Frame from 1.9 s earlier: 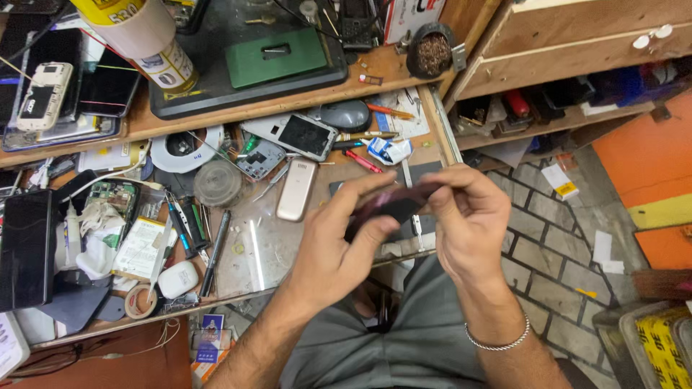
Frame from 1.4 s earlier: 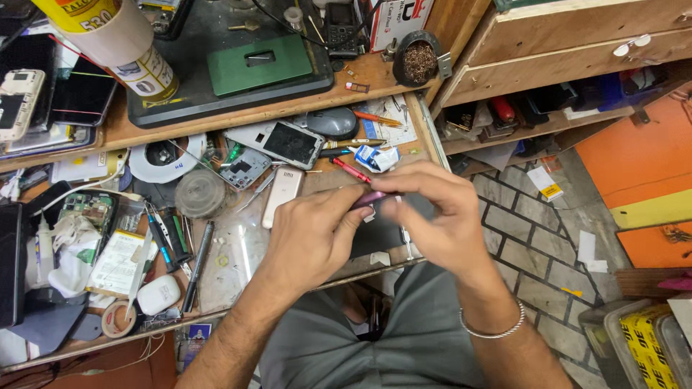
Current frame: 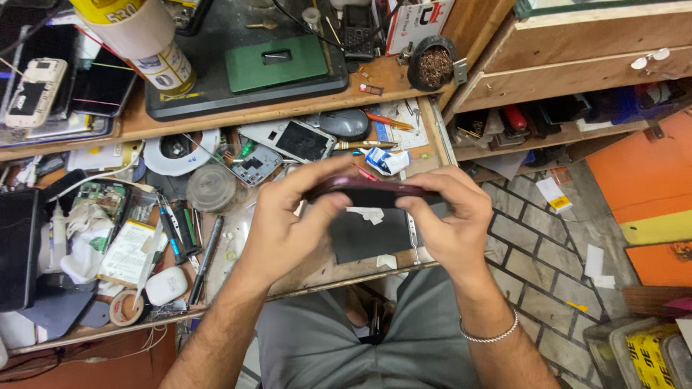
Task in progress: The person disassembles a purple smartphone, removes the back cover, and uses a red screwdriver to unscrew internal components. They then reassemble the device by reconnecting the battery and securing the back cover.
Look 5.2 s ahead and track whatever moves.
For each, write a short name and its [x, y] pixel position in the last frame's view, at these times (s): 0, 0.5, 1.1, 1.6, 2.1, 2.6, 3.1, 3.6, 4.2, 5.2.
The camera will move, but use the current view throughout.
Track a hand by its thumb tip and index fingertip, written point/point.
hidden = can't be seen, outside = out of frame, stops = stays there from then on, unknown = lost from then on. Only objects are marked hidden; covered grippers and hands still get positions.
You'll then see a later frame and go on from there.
purple smartphone: [370, 192] [375, 197] [401, 192] [401, 184] [419, 201] [418, 196] [412, 180] [376, 198] [389, 196] [367, 195]
left hand: [341, 200]/[346, 164] [366, 206]/[371, 184] [405, 194]/[401, 181] [402, 188]/[401, 175] [416, 205]/[412, 191] [414, 202]/[411, 189] [391, 188]/[397, 167] [396, 199]/[397, 185] [385, 205]/[382, 197] [357, 200]/[363, 186]
right hand: [400, 199]/[406, 180] [386, 198]/[385, 182] [413, 191]/[418, 179] [415, 188]/[417, 170] [429, 200]/[433, 190] [427, 208]/[432, 182] [438, 187]/[438, 167] [412, 200]/[410, 181] [419, 197]/[418, 186] [378, 201]/[376, 185]

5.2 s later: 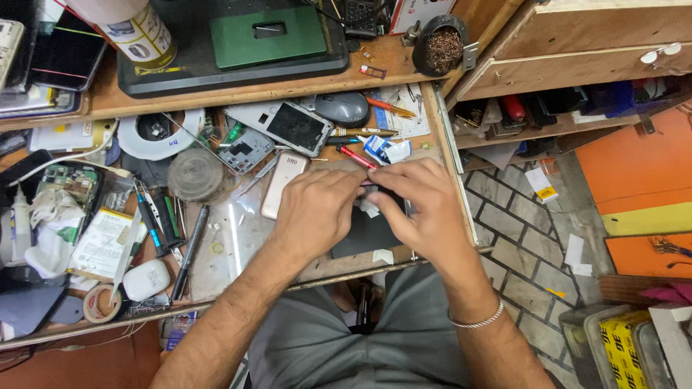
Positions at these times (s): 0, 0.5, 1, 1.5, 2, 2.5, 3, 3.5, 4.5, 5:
purple smartphone: [368, 185] [352, 180] [342, 184] [332, 184] [329, 184] [329, 183] [339, 181] [349, 168] [369, 187] [335, 146]
left hand: [357, 190]/[363, 175] [337, 185]/[342, 170] [339, 186]/[338, 179] [331, 186]/[329, 175] [334, 184]/[330, 176] [331, 182]/[328, 175] [327, 179]/[328, 165] [324, 175]/[325, 166] [355, 199]/[358, 184] [314, 147]/[327, 132]
right hand: [380, 191]/[379, 175] [371, 188]/[368, 173] [358, 184]/[355, 176] [354, 184]/[345, 172] [342, 182]/[343, 176] [344, 181]/[340, 173] [344, 188]/[343, 162] [367, 164]/[372, 150] [397, 195]/[399, 172] [400, 142]/[390, 147]

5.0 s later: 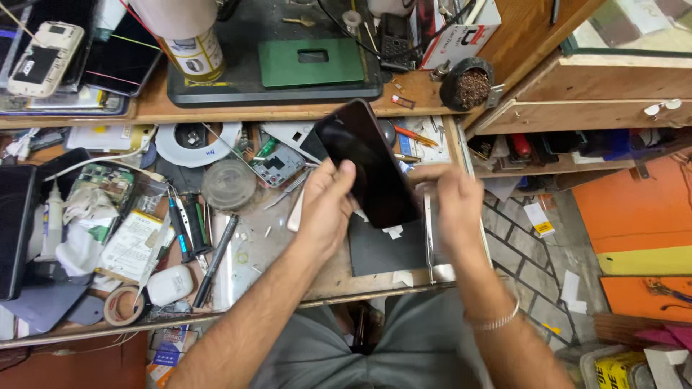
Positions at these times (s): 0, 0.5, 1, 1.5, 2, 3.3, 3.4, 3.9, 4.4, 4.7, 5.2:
purple smartphone: [368, 164] [355, 176] [374, 184] [394, 205] [396, 206] [394, 204] [399, 204] [431, 208] [430, 202] [430, 191] [426, 173]
small purple SIM tray: [403, 102] [402, 95] [426, 138] hidden hidden hidden hidden hidden hidden hidden hidden
left hand: [349, 163]/[360, 150] [347, 164]/[351, 148] [378, 195]/[376, 176] [391, 217]/[384, 209] [379, 215]/[379, 210] [390, 212]/[390, 190] [396, 209]/[398, 183] [398, 217]/[412, 196] [398, 229]/[393, 178] [381, 198]/[381, 180] [378, 196]/[381, 198]
right hand: [429, 166]/[419, 169] [399, 95]/[405, 87] [442, 134]/[440, 129] [422, 198]/[414, 189] [432, 201]/[417, 192] [446, 191]/[451, 164] [467, 187]/[469, 157] [477, 210]/[478, 189] [486, 200]/[486, 172] [487, 196]/[478, 172] [488, 187]/[479, 157]

